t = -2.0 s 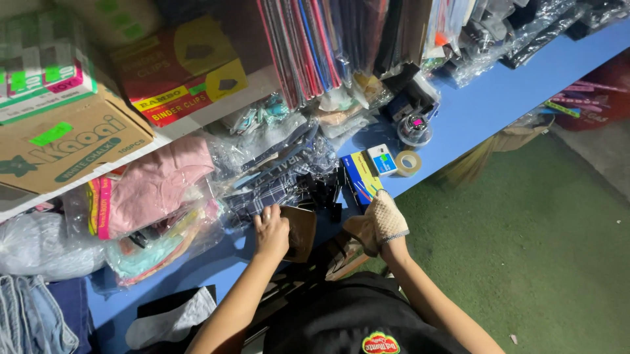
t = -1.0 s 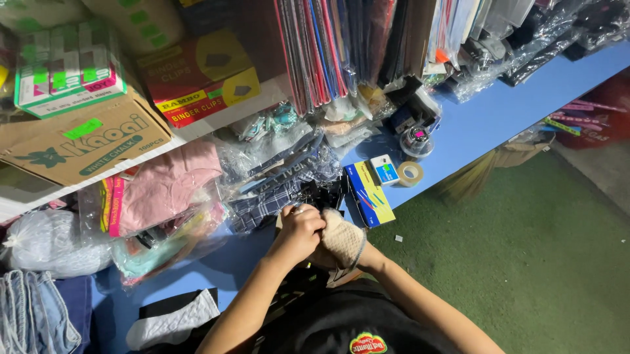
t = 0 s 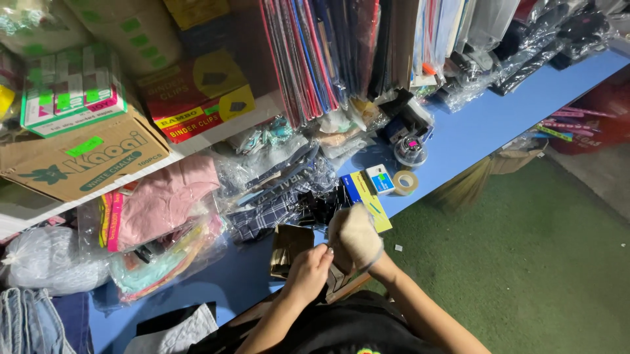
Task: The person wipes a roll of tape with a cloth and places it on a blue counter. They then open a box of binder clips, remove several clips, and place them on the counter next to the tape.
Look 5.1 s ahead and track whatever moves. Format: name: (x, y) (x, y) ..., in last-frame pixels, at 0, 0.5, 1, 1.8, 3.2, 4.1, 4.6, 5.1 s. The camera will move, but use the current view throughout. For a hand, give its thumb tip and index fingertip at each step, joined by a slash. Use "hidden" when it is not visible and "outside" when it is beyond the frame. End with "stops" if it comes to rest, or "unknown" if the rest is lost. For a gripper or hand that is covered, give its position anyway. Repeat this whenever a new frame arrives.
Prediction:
cream knitted cloth: (356, 236) (363, 247) (394, 232) (383, 245) (372, 233) (368, 240) (372, 246) (373, 250)
black binder clip: (328, 247) (344, 254) (322, 222) hidden hidden hidden hidden hidden
black binder clip: hidden hidden hidden hidden (346, 240) (344, 220) (321, 208) hidden
left hand: (329, 248)/(325, 257) (343, 258)/(336, 268) (319, 222)/(316, 232) (288, 247)/(286, 244) (344, 243)/(343, 237) (339, 243)/(340, 238) (323, 220)/(321, 210) (280, 234)/(261, 225)
right hand: (338, 242)/(337, 233) (343, 258)/(347, 250) (384, 226)/(379, 227) (380, 221)/(372, 233) (354, 237)/(354, 227) (361, 228)/(359, 236) (368, 236)/(368, 232) (367, 248)/(369, 242)

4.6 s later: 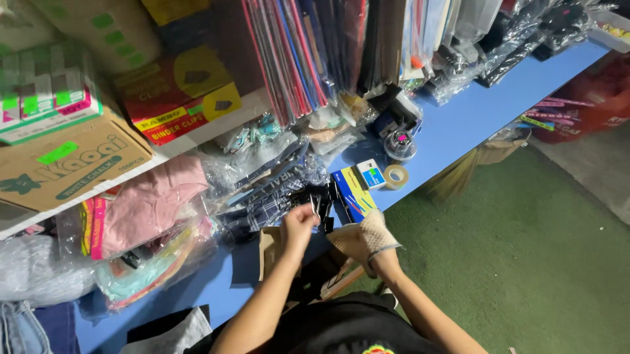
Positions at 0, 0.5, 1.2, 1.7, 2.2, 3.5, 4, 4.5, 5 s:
cream knitted cloth: (366, 240) (367, 244) (360, 240) (333, 251) (329, 192) (385, 230) (389, 235) (394, 243) (381, 240)
small open binder clip box: (273, 252) (277, 249) (274, 283) (300, 239) (342, 246) (283, 247) (295, 240) stops
black binder clip: hidden hidden hidden hidden hidden hidden (300, 196) (296, 177) (288, 236)
left hand: (317, 216)/(315, 206) (274, 231)/(254, 223) (281, 300)/(280, 289) (318, 283)/(319, 271) (351, 296)/(354, 283) (276, 278)/(277, 281) (303, 220)/(308, 208) (290, 183)/(291, 180) (278, 237)/(277, 236)
right hand: (363, 230)/(362, 226) (362, 242)/(364, 236) (357, 253)/(359, 241) (343, 229)/(330, 220) (353, 180)/(343, 186) (377, 216)/(375, 215) (388, 220)/(383, 218) (388, 231)/(385, 227) (381, 216)/(375, 222)

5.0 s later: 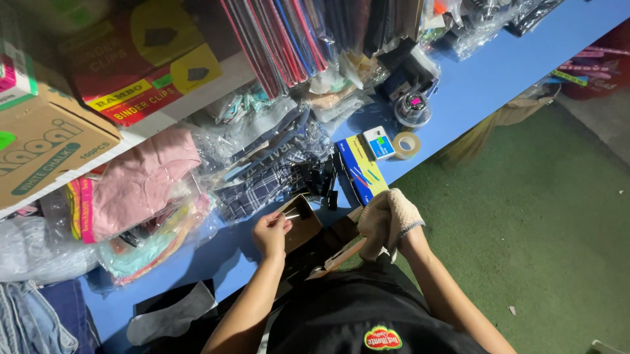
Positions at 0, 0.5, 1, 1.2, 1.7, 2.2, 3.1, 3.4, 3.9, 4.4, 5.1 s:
cream knitted cloth: (389, 221) (391, 222) (398, 229) (401, 231) (392, 229) (389, 229) stops
black binder clip: (292, 213) (307, 207) hidden hidden hidden hidden hidden hidden hidden hidden hidden
black binder clip: hidden hidden (313, 165) (308, 158) (297, 219) (300, 219) (293, 219) (289, 219) (286, 221) (288, 218) (280, 220)
left hand: (282, 214)/(281, 213) (295, 223)/(283, 217) (312, 168)/(310, 156) (308, 161)/(306, 155) (298, 220)/(296, 217) (300, 223)/(302, 216) (292, 223)/(288, 218) (297, 222)/(282, 223) (297, 222)/(286, 218) (287, 230)/(286, 218) (274, 233)/(274, 232)
right hand: (390, 197)/(384, 202) (390, 197)/(384, 202) (389, 218)/(389, 214) (390, 221)/(391, 215) (382, 219)/(383, 213) (381, 211)/(378, 212) (377, 215)/(375, 210) (378, 208)/(374, 211) (373, 220)/(375, 213) (376, 206)/(371, 212) (376, 209)/(371, 212)

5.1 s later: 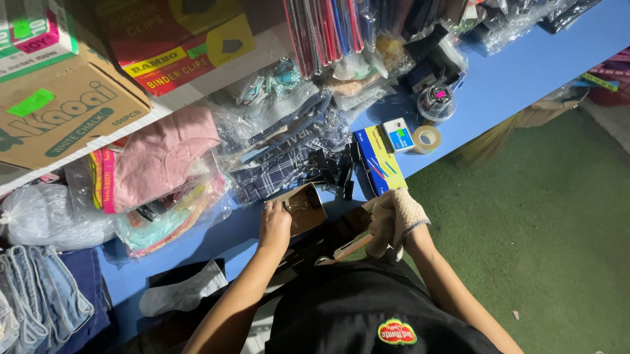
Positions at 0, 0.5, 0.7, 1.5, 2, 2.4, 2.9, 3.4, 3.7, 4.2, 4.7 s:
black binder clip: hidden (315, 157) (318, 159) (285, 212) (294, 214) (301, 216) (300, 212) (301, 212) stops
left hand: (283, 218)/(283, 216) (306, 191)/(300, 182) (324, 167)/(315, 146) (293, 219)/(286, 198) (296, 228)/(298, 213) (290, 215)/(306, 208) (297, 219)/(303, 211) (301, 218)/(303, 207) (297, 219)/(300, 212) (292, 215)/(303, 217) (297, 222)/(298, 214)
right hand: (389, 200)/(383, 203) (402, 195)/(394, 200) (394, 210)/(394, 205) (399, 200)/(393, 206) (387, 208)/(385, 207) (392, 203)/(387, 209) (392, 200)/(389, 203) (396, 199)/(388, 204) (395, 200)/(390, 204) (387, 210)/(392, 205) (402, 198)/(396, 203)

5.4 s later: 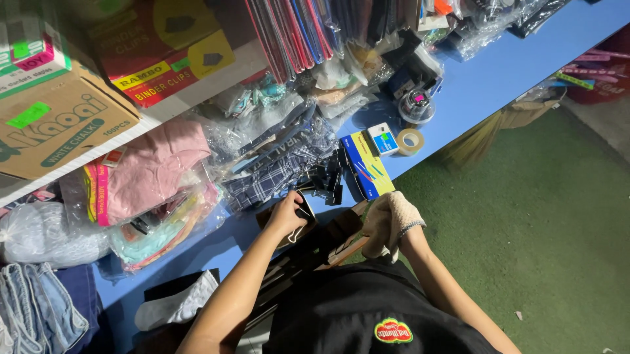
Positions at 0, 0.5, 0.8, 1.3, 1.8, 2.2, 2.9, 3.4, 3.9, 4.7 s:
black binder clip: hidden hidden (321, 171) (333, 159) (292, 213) hidden hidden hidden hidden hidden
black binder clip: hidden hidden hidden hidden hidden (317, 180) (320, 181) (307, 189) (301, 213) hidden
left hand: (306, 221)/(299, 201) (307, 211)/(302, 201) (319, 182)/(315, 166) (338, 162)/(331, 154) (290, 231)/(283, 220) (295, 203)/(295, 197) (321, 193)/(320, 174) (300, 186)/(297, 179) (309, 218)/(304, 211) (315, 178)/(312, 170)
right hand: (386, 205)/(384, 205) (381, 211)/(384, 206) (379, 226)/(388, 207) (397, 207)/(394, 211) (391, 195)/(384, 203) (386, 204)/(387, 203) (392, 195)/(388, 198) (385, 202)/(386, 200) (368, 216)/(381, 206) (396, 198)/(392, 205)

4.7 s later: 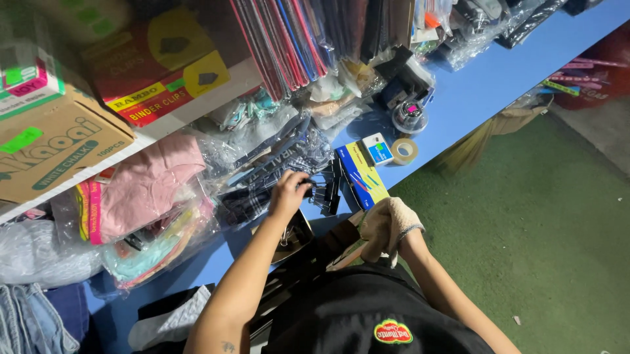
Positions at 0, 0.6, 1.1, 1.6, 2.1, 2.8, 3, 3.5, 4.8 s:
black binder clip: (306, 184) (276, 223) (272, 232) hidden hidden hidden hidden hidden hidden
black binder clip: (333, 206) (333, 206) (333, 206) (333, 206) (333, 206) (333, 206) (335, 195) (284, 226) hidden
left hand: (309, 188)/(305, 179) (275, 223)/(268, 221) (266, 232)/(261, 228) (331, 204)/(323, 182) (314, 204)/(314, 195) (339, 207)/(330, 194) (336, 205)/(331, 190) (278, 224)/(276, 211) (304, 199)/(296, 186)

